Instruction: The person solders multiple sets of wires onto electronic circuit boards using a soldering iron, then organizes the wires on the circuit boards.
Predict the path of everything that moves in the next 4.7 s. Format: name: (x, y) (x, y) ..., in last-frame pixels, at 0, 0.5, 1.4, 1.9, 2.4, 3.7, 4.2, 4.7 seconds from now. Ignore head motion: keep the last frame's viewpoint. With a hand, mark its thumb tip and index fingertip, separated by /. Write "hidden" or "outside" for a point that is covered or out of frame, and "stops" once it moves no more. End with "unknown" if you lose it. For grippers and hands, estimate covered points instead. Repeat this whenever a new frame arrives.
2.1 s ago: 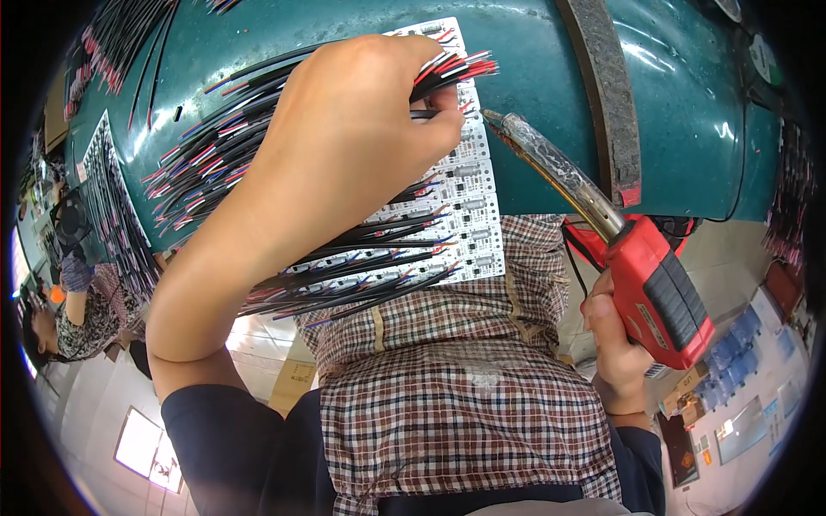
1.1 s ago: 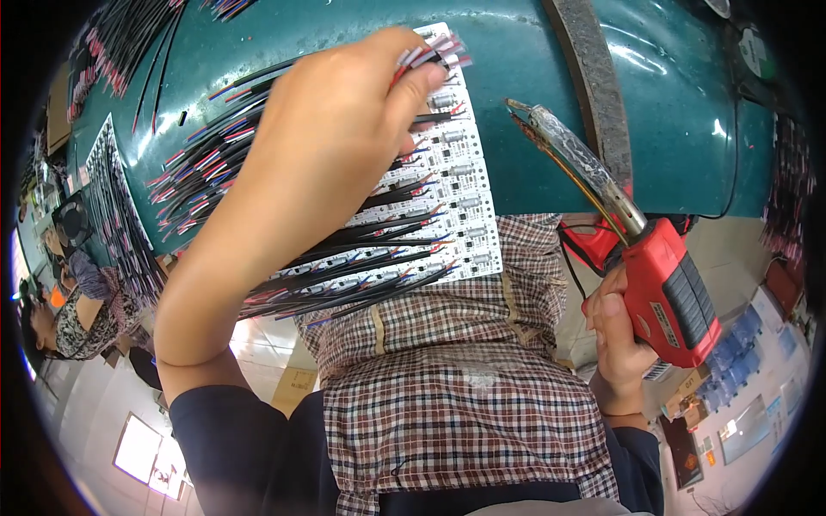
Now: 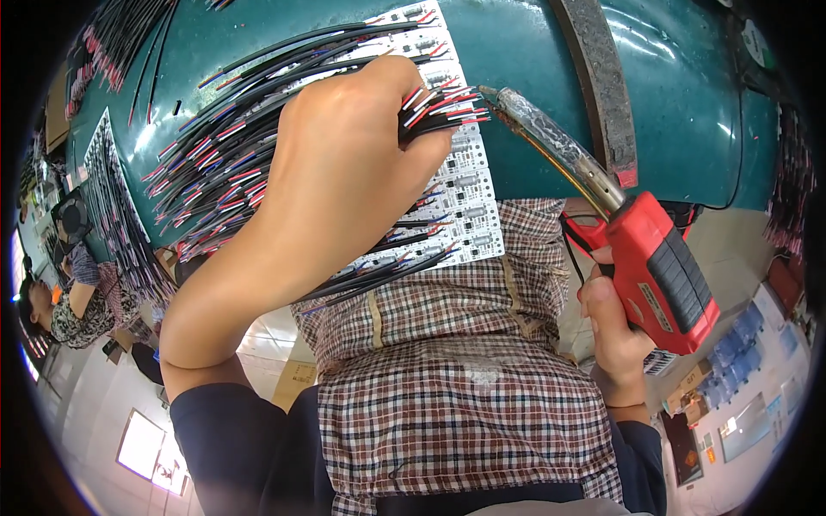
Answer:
red soldering gun: (641, 232) (628, 241) (633, 249) (639, 254) (642, 258) (660, 257) (622, 254) (618, 250)
bunch of black wires with red and white tips: (429, 112) (431, 114) (431, 106) (431, 101) (431, 98) (423, 106) (431, 134) (437, 137)
left hand: (438, 125)/(408, 109) (436, 124)/(412, 109) (442, 127)/(416, 97) (444, 128)/(416, 89) (444, 126)/(417, 100) (430, 123)/(412, 110) (442, 140)/(419, 132) (442, 144)/(420, 133)
right hand: (577, 288)/(594, 257) (585, 290)/(596, 266) (587, 297)/(595, 279) (588, 301)/(598, 285) (590, 300)/(602, 290) (605, 293)/(612, 289) (580, 303)/(590, 274) (576, 300)/(586, 274)

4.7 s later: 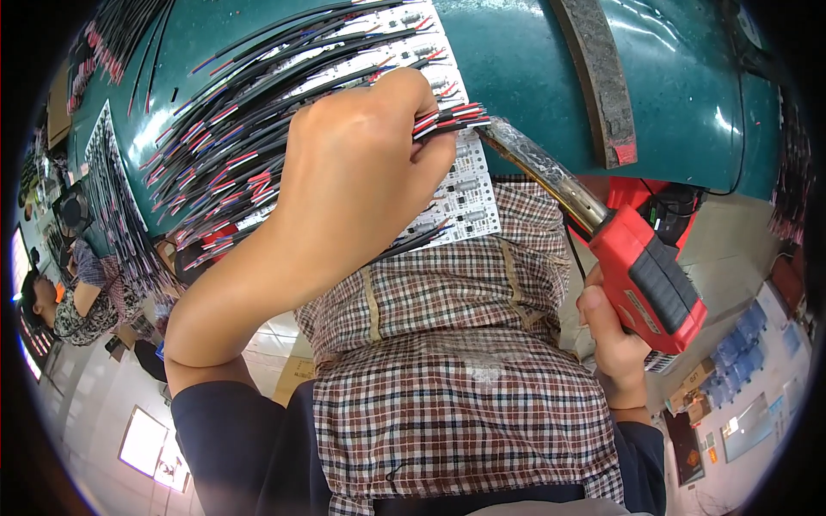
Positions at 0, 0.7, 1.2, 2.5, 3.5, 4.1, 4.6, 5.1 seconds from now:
red soldering gun: (623, 243) (628, 242) (643, 252) (639, 258) (656, 261) (658, 263) (640, 267) (621, 256)
bunch of black wires with red and white tips: (436, 123) (440, 120) (436, 111) (437, 99) (440, 102) (325, 96) (423, 158) (427, 159)
left hand: (442, 130)/(419, 118) (440, 129)/(421, 114) (447, 125)/(421, 107) (440, 127)/(421, 105) (443, 132)/(429, 102) (380, 90)/(369, 86) (445, 155)/(421, 158) (444, 150)/(420, 152)
right hand: (580, 294)/(591, 266) (585, 291)/(594, 272) (595, 298)/(604, 276) (594, 301)/(602, 289) (603, 296)/(609, 295) (606, 300)/(609, 294) (590, 309)/(597, 289) (581, 303)/(586, 270)

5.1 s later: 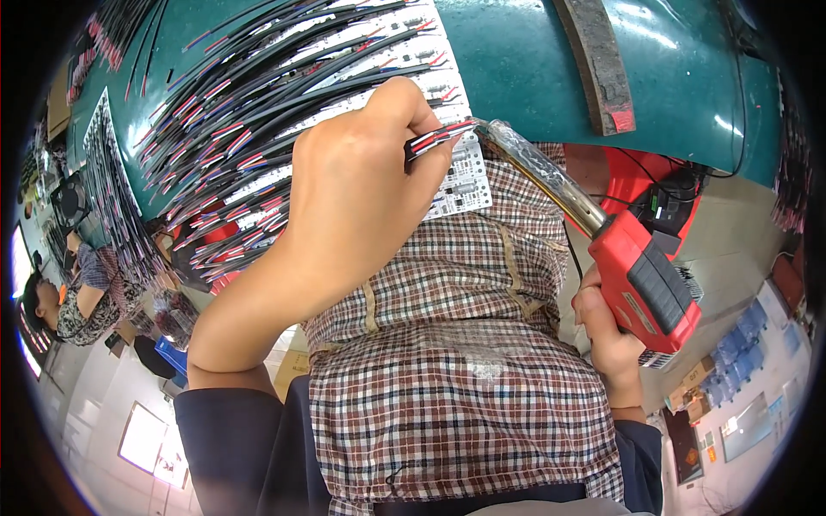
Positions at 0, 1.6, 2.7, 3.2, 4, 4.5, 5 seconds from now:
red soldering gun: (622, 246) (622, 259) (647, 274) (617, 258) (624, 266) (628, 269) (620, 265)
bunch of black wires with red and white tips: (426, 142) (429, 110) (435, 151) (442, 145) (443, 133) (442, 131) (444, 126)
left hand: (443, 133)/(419, 134) (444, 132)/(424, 121) (442, 137)/(430, 125) (456, 144)/(430, 144) stops
right hand: (581, 293)/(587, 260) (568, 304)/(581, 283) (596, 306)/(600, 295) (574, 298)/(580, 273) (569, 305)/(583, 286) (580, 308)/(588, 288) (574, 304)/(585, 283)

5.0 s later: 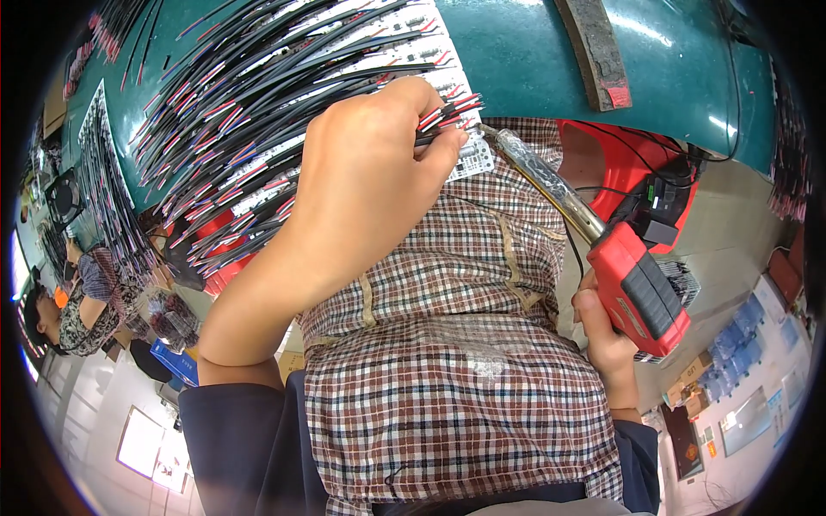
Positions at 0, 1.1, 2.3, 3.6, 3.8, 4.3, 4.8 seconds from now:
red soldering gun: (618, 255) (633, 269) (620, 259) (628, 263) (622, 266) (645, 272) (673, 258)
bunch of black wires with red and white tips: (439, 116) (439, 116) (452, 144) (451, 130) (450, 126) (455, 121) (294, 6)
left hand: (449, 134)/(423, 123) (447, 141)/(427, 131) (465, 144)/(441, 141) (463, 139)/(444, 131) (461, 139)/(445, 131) (462, 140)/(444, 131) outside
right hand: (572, 295)/(583, 273) (584, 300)/(590, 297) (567, 298)/(578, 279) (582, 297)/(588, 283) (579, 300)/(586, 286) (592, 297)/(598, 296) (617, 277)/(620, 270)

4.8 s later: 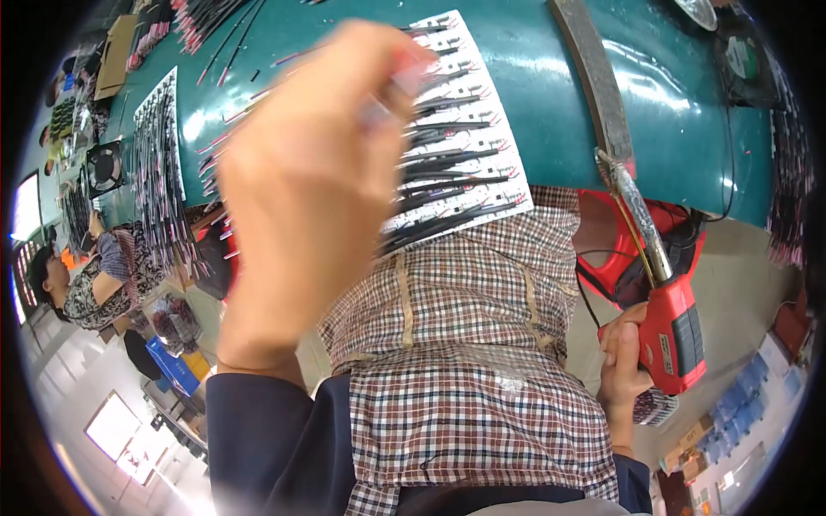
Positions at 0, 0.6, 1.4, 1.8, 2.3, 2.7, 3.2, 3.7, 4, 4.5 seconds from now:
red soldering gun: (667, 304) (557, 186) (658, 195) (688, 214) (728, 238) (723, 169) (674, 79) (666, 117) (679, 136) hidden
white circuit board panel with attached wires: (413, 148) (355, 156) (117, 173) stops
bunch of black wires with red and white tips: (398, 84) (339, 40) hidden hidden hidden hidden hidden hidden hidden hidden
bare white circuit board panel: hidden hidden hidden hidden hidden hidden (436, 105) (514, 108) stops
dark metal bar with red end: (599, 77) (599, 77) (599, 77) (599, 77) (599, 77) (599, 77) (639, 56) (635, 80) stops
left hand: (406, 71)/(394, 73) (370, 98)/(333, 49) (98, 90)/(90, 109) outside unknown
right hand: (618, 323)/(621, 318) (518, 222)/(570, 196) (568, 250)/(642, 213) (588, 252)/(656, 232) (629, 264)/(682, 232) (652, 199)/(719, 184) (625, 130)/(678, 107) (616, 159)/(671, 136) (634, 184)/(694, 158) unknown

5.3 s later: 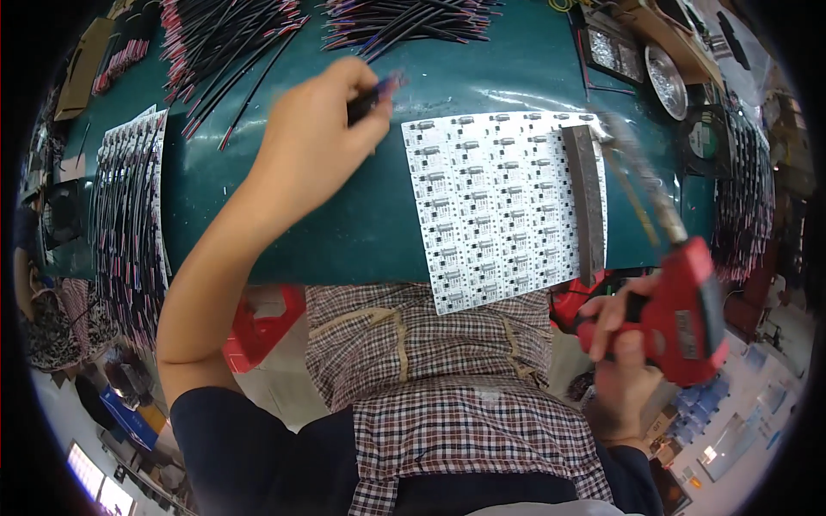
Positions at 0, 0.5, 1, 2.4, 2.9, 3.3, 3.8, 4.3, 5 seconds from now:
red soldering gun: (685, 273) (571, 228) (572, 230) (600, 253) (602, 259) (597, 274) (568, 275) (577, 281) (592, 284)
bunch of black wires with blue and orange tips: (368, 101) (388, 127) (395, 132) (402, 124) (382, 119) (381, 161) (393, 167) (398, 165) (400, 158)
left hand: (385, 100)/(372, 93) (403, 138)/(387, 129) (408, 139)/(388, 134) (406, 140)/(386, 136) (391, 131)/(376, 123) (393, 161)/(383, 149) (397, 176)/(380, 169) stops
right hand: (629, 341)/(634, 271) (527, 291)/(534, 264) (526, 292)/(535, 279) (541, 311)/(553, 290) (545, 316)/(562, 288) (544, 327)/(559, 300) (518, 337)/(524, 313) (523, 337)/(526, 318) (529, 344)/(533, 321)

